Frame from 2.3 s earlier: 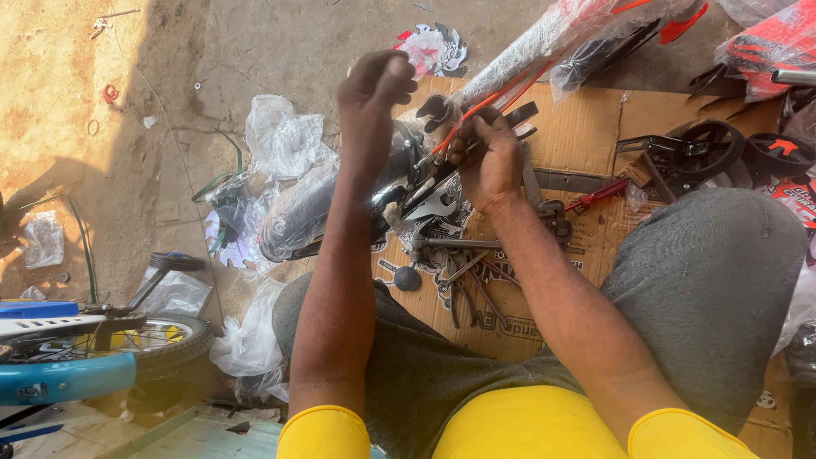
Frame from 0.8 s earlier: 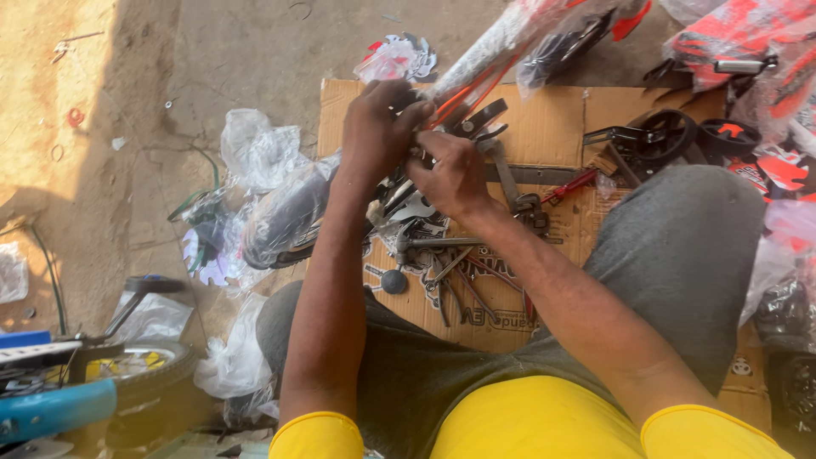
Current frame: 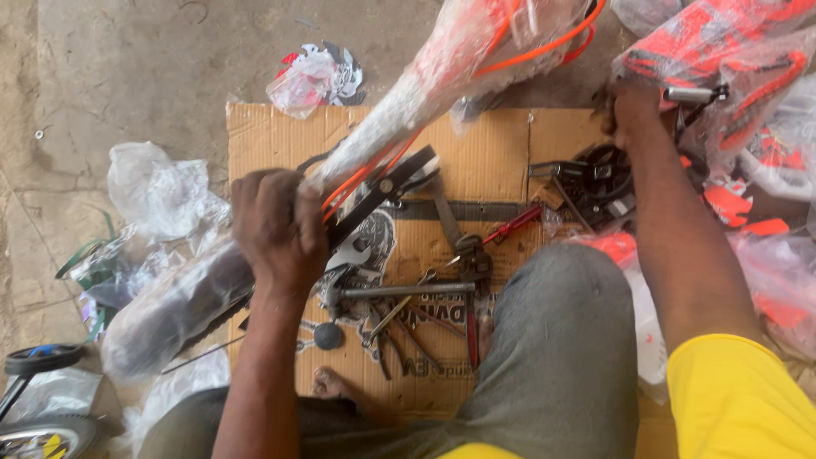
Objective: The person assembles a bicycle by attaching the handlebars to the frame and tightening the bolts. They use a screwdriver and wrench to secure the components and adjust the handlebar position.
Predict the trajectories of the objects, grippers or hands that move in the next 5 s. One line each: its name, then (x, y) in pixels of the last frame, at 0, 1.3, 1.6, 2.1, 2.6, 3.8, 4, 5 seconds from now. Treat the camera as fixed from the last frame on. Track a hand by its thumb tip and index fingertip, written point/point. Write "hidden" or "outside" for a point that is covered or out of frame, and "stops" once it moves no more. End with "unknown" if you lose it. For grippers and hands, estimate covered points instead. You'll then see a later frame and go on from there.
plastic-wrapped child's bicycle: (338, 176) (340, 169) (346, 169) (334, 180) (343, 174) (323, 194) (328, 197) (336, 174)
orange padded rear carrier seat: (701, 45) (597, 154) (429, 360) (330, 361) (359, 334) (373, 319) (365, 319) (313, 368)
left hand: (303, 187)/(299, 185) (319, 177)/(307, 176) (326, 171)/(312, 171) (327, 183)/(296, 153) (337, 186)/(297, 156) (496, 287)/(483, 256) (490, 287)/(473, 256) (428, 343)/(407, 314)
right hand: (601, 68)/(603, 79) (676, 177)/(692, 164) (562, 306)/(546, 286) (392, 254)/(383, 234) (363, 180)/(378, 166) (347, 175)/(357, 174) (330, 198)/(362, 169) (284, 160)/(320, 137)

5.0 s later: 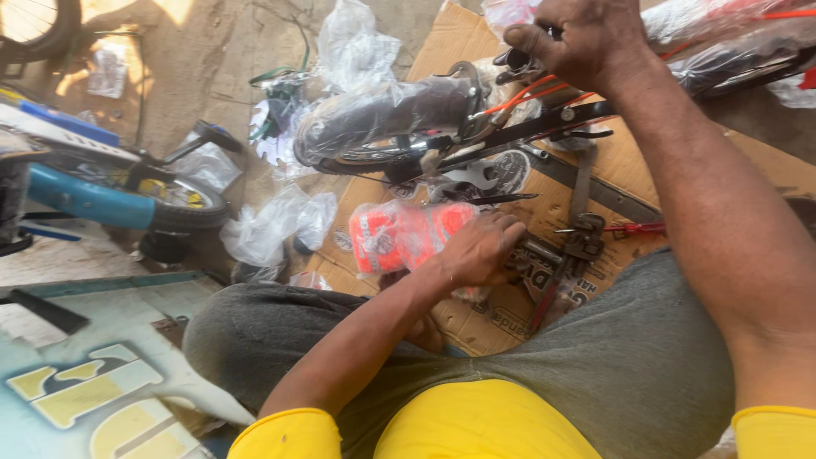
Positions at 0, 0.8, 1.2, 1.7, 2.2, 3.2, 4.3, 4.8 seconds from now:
orange padded rear carrier seat: (418, 237) (277, 120) (281, 128) (282, 123) (275, 123) stops
left hand: (523, 268)/(521, 234) (442, 85)/(436, 59) (466, 88)/(458, 56) (475, 85)/(475, 57) (475, 87)/(472, 67) (451, 53)/(440, 63) (461, 45)/(473, 50) (464, 46)/(461, 55)
right hand: (515, 42)/(546, 42) (499, 10)/(516, 15) (509, 9)/(505, 2) outside outside outside outside outside

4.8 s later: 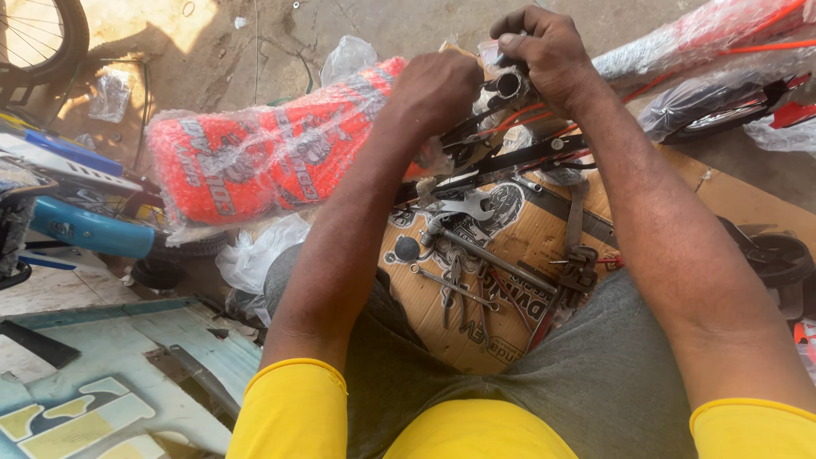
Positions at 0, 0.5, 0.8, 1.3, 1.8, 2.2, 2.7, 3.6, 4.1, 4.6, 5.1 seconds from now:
plastic-wrapped child's bicycle: (538, 110) (535, 110) (536, 113) (532, 108) (531, 106) (539, 115) (532, 112) (529, 112) (523, 106) (519, 107) (517, 99)
orange padded rear carrier seat: (278, 150) (279, 149) (279, 148) (281, 141) (290, 139) (283, 131) (280, 135) (279, 121) (273, 128) (274, 107) (271, 113)
small metal bolt: (522, 34) (496, 38) (492, 42) hidden hidden hidden hidden hidden hidden hidden hidden
left hand: (465, 87)/(462, 95) (470, 84)/(473, 89) (473, 84)/(478, 87) (464, 80)/(465, 75) (476, 113)/(469, 112) (470, 129)/(464, 129) (472, 124)/(462, 120) (467, 127)/(458, 127) (459, 118)/(455, 120) (452, 117)/(450, 122) (447, 100)/(448, 62)
right hand: (500, 39)/(492, 32) (487, 46)/(480, 39) (488, 50)/(483, 42) (489, 57)/(481, 66) (479, 62)/(476, 70) (474, 67)/(477, 75) (481, 67)/(477, 70) (475, 66)/(476, 76) (473, 59)/(476, 69) (464, 61)/(472, 76) (471, 56)/(471, 70)

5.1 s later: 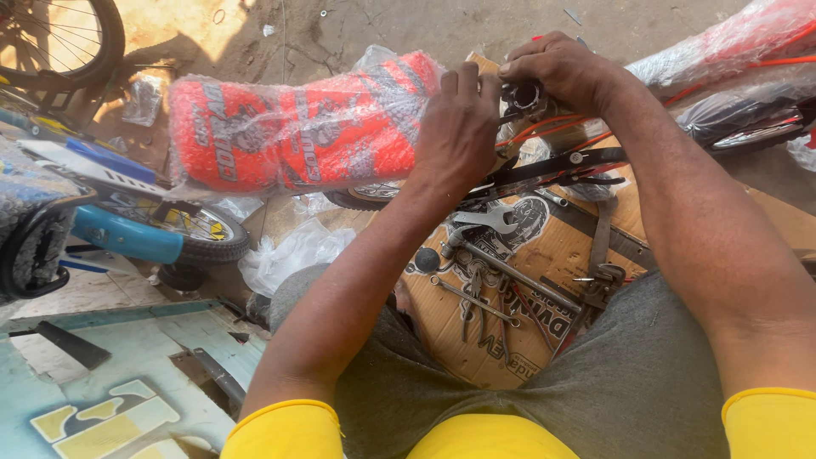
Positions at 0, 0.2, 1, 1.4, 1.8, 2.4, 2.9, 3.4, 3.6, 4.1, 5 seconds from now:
plastic-wrapped child's bicycle: (551, 117) (555, 120) (567, 128) (568, 139) (581, 161) (587, 169) (576, 135) (552, 109) (555, 106) (553, 113) (561, 122)
orange padded rear carrier seat: (303, 128) (308, 128) (315, 143) (315, 167) (324, 190) (313, 198) (307, 155) (292, 133) (294, 130) (291, 135) (302, 144)
small metal bolt: hidden hidden hidden hidden (572, 114) (559, 149) (549, 176) (540, 200) (527, 212) hidden hidden
left hand: (479, 117)/(482, 79) (476, 115)/(479, 72) (483, 134)/(490, 59) (491, 152)/(488, 116) (508, 193)/(501, 149) (509, 190)/(506, 171) (531, 142)/(512, 130) (502, 117)/(494, 104) (494, 119)/(494, 102) (492, 133)/(489, 112) (501, 139)/(499, 117)
right hand: (504, 72)/(503, 86) (512, 77)/(504, 81) (511, 98)/(510, 101) (539, 92)/(532, 89) (577, 102)/(563, 105) (603, 117)/(588, 117) (625, 82)/(626, 67) (565, 209)/(586, 189) (563, 192)/(558, 179) (547, 171)/(538, 164) (513, 144)/(522, 142)

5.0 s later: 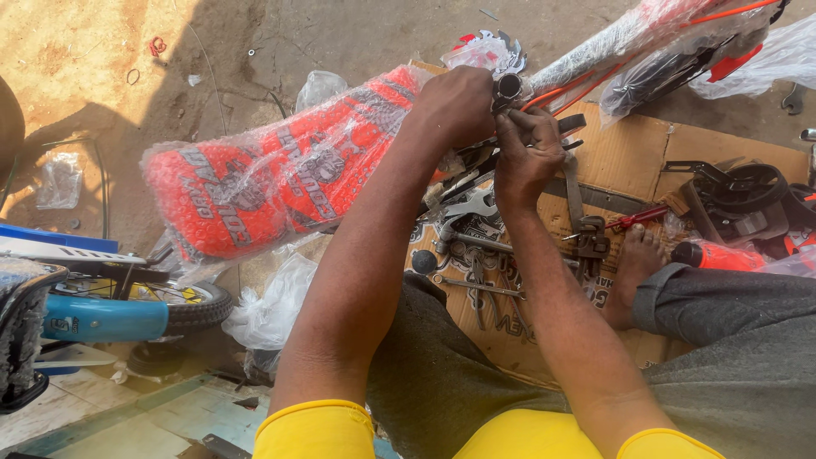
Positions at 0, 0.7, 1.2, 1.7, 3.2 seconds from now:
left hand: (484, 118)/(475, 99) (489, 124)/(475, 103) (485, 115)/(476, 105) (488, 125)/(479, 113) (490, 131)/(479, 122)
right hand: (500, 118)/(507, 114) (496, 114)/(506, 109) (513, 98)/(522, 99) (515, 119)/(559, 88) (519, 115)/(542, 88)

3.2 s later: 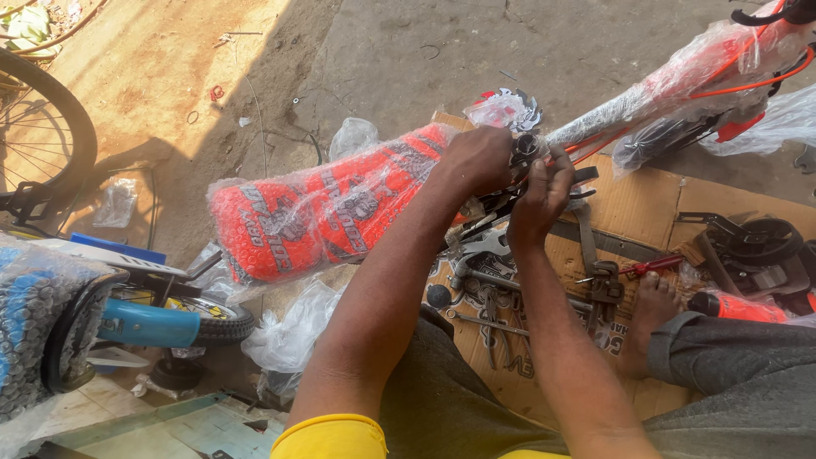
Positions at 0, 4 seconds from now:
right hand: (532, 160)/(554, 138) (645, 253)/(655, 245)

